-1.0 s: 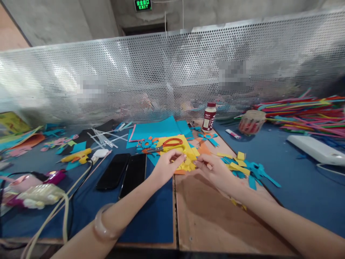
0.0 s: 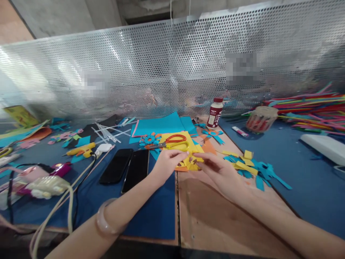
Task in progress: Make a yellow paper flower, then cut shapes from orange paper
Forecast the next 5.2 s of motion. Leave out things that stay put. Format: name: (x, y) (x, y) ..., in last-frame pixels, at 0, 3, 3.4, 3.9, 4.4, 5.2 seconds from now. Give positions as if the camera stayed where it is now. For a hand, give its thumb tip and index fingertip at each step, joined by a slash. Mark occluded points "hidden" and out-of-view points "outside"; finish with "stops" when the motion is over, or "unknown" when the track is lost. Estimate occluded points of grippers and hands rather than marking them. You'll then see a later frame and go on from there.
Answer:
yellow paper flower: (192, 160) (191, 172) stops
large orange paper sheet with cutouts: (206, 149) (206, 149) (202, 145) (197, 142) (189, 151) (191, 153)
yellow paper sheet: (177, 145) (177, 145) (177, 145) (175, 138) (178, 139) (179, 142)

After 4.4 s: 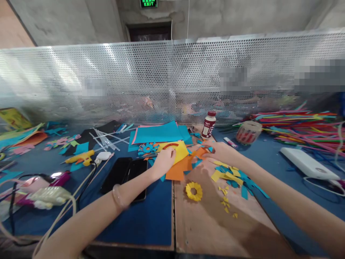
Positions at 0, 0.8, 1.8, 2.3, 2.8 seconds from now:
scissors with red and yellow handles: (162, 150) (162, 150) hidden (170, 157) (161, 152)
large orange paper sheet with cutouts: (185, 163) (187, 164) (222, 109) (164, 139) (145, 138)
yellow paper sheet: (176, 152) (176, 152) (179, 155) (184, 168) (184, 168)
left hand: (175, 151)/(175, 157) (174, 152)/(177, 152) (180, 146)/(181, 151) (149, 142)/(152, 140) (132, 138)/(132, 134)
right hand: (206, 152)/(202, 147) (180, 174)/(178, 167) (246, 95)/(245, 98) (184, 133)/(180, 126) (176, 153)/(176, 151)

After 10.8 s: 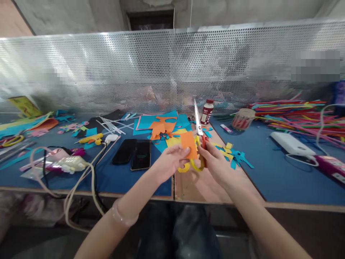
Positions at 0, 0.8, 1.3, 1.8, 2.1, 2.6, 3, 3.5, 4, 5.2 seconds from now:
scissors with red and yellow handles: (200, 136) (241, 168) (303, 192) (270, 203) (228, 187) (234, 184) (231, 165) (232, 167) (229, 171) (233, 176)
small orange paper piece: (188, 145) (211, 209) (171, 176) (176, 153) (199, 154) (217, 152) (220, 138) (215, 141) (217, 143) (220, 146)
left hand: (190, 149)/(192, 147) (214, 217)/(213, 203) (175, 182)/(177, 174) (178, 156)/(182, 156) (202, 154)/(204, 159) (219, 152)/(220, 157) (224, 137)/(223, 143) (215, 137)/(215, 144) (217, 141)/(218, 148) (221, 144)/(222, 150)
right hand: (198, 146)/(197, 144) (224, 172)/(229, 166) (270, 193)/(264, 196) (254, 217)/(253, 221) (217, 196)/(220, 200) (226, 190)/(229, 196) (224, 170)/(223, 174) (226, 173)/(224, 178) (221, 177)/(219, 178) (224, 179)/(224, 186)

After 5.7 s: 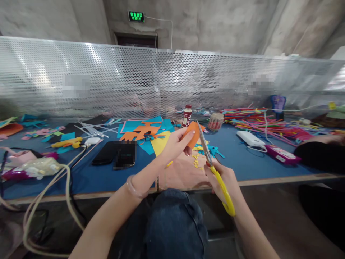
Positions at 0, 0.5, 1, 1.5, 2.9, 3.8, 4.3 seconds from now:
scissors with red and yellow handles: (210, 163) (217, 179) (212, 186) (213, 191) (214, 200) (218, 173) (175, 128)
small orange paper piece: (192, 135) (193, 144) (192, 153) (193, 154) (192, 156) (183, 139) (176, 137)
left hand: (195, 132)/(195, 138) (198, 142)/(199, 148) (200, 147)/(199, 151) (199, 151)/(200, 155) (197, 162)/(195, 159) (186, 142)/(184, 141) (178, 141)/(176, 139)
right hand: (205, 166)/(206, 174) (211, 180)/(214, 191) (206, 189)/(207, 197) (205, 193)/(207, 203) (207, 200)/(209, 214) (210, 179)/(210, 192) (175, 133)/(179, 133)

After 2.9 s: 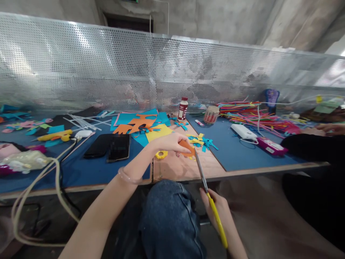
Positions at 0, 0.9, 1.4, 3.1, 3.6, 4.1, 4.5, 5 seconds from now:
scissors with red and yellow handles: (206, 189) (211, 164) (170, 120) hidden (173, 125) stops
small orange paper piece: (187, 147) (178, 131) (171, 129) (157, 110) (158, 110) (160, 110) (159, 110) (157, 109)
left hand: (191, 153)/(189, 151) (181, 134)/(179, 133) (173, 134)/(171, 132) (158, 109)/(160, 113) (159, 109)/(161, 115) (162, 109)/(164, 114) (161, 110)/(163, 114) (158, 108)/(158, 114)
right hand: (200, 189)/(202, 202) (203, 170)/(203, 181) (170, 125)/(175, 125) unknown

